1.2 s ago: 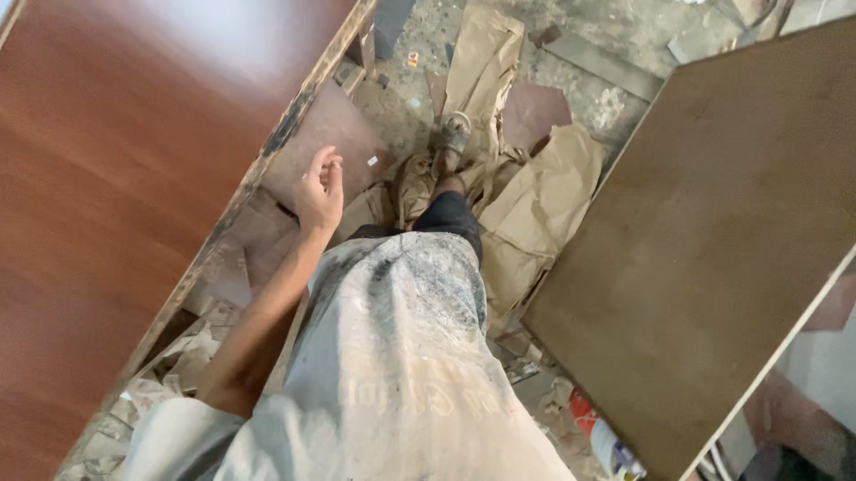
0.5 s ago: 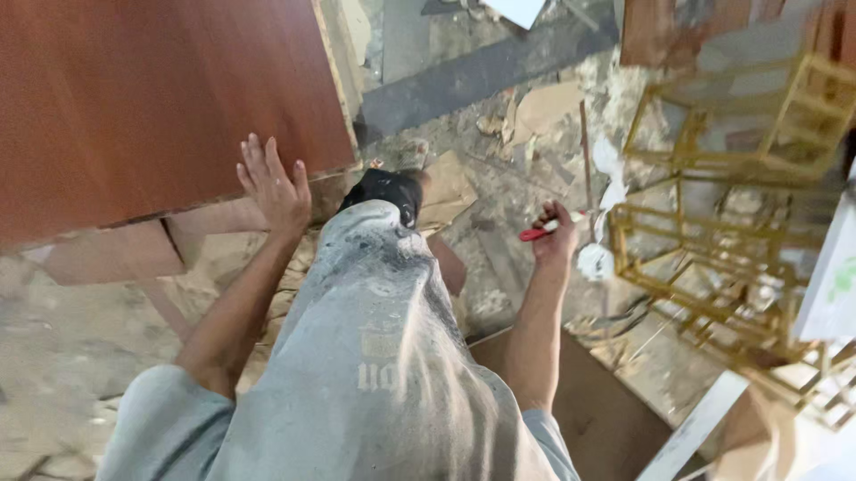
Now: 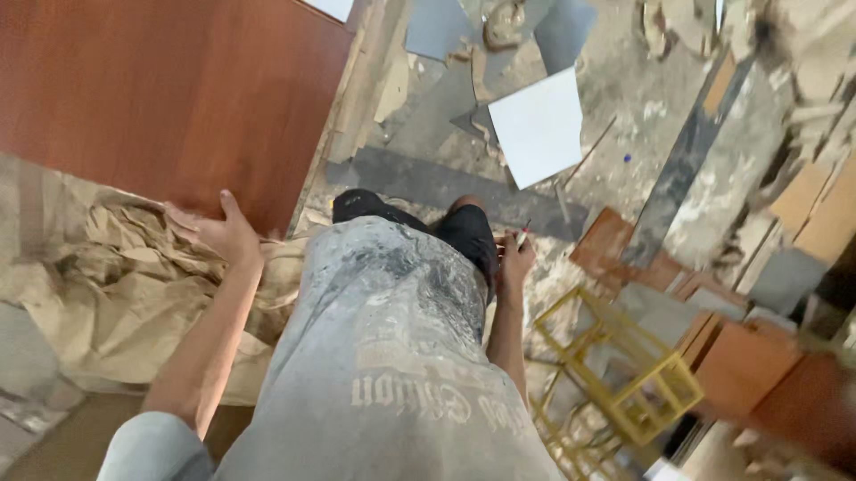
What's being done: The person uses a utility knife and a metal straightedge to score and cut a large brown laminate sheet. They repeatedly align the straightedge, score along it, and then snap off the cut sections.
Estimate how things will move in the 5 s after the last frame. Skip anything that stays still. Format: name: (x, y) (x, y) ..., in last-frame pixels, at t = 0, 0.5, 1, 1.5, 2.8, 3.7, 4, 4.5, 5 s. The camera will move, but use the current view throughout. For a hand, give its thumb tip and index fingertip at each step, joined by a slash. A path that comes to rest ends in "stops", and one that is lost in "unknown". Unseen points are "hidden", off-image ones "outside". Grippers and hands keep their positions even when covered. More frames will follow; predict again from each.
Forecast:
red and white utility knife: (523, 237) (432, 31) outside (313, 8) outside outside outside outside outside
brown laminate strip: (160, 107) (198, 125) (232, 133) outside (133, 90) (67, 5) outside outside outside
left hand: (225, 196)/(168, 202) (210, 226)/(173, 249) (185, 220)/(180, 230) (135, 112)/(168, 166) (276, 258)/(278, 253) (336, 196)/(333, 183) (366, 96)/(368, 97) outside/(433, 7) outside
right hand: (508, 230)/(505, 229) (429, 38)/(430, 27) (281, 10)/outside (313, 24)/outside outside outside outside outside outside

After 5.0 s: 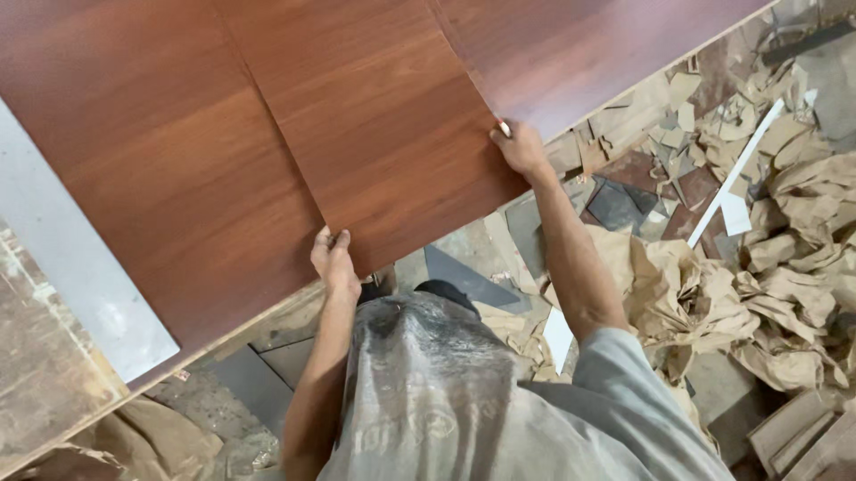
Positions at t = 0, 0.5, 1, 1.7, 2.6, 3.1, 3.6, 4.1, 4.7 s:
red and white utility knife: (504, 130) (490, 110) (466, 106) (449, 90) (528, 76) (499, 66) (471, 117) (433, 148) (418, 156)
brown laminate strip: (368, 114) (331, 55) (336, 74) (336, 64) (403, 73) (423, 110) (416, 138) (378, 140) (409, 179)
left hand: (342, 233)/(334, 220) (332, 186)/(290, 185) (308, 164)/(276, 186) (303, 173)/(279, 187) (397, 213)/(398, 217) (405, 207)/(414, 196) (407, 212)/(416, 200) (404, 227)/(416, 212) (534, 278)/(491, 279)
right hand: (487, 131)/(494, 126) (486, 106)/(493, 95) (454, 107)/(456, 111) (433, 94)/(437, 108) (513, 86)/(499, 94) (485, 103)/(494, 85) (465, 139)/(462, 116) (433, 167)/(437, 146) (423, 177)/(418, 153)

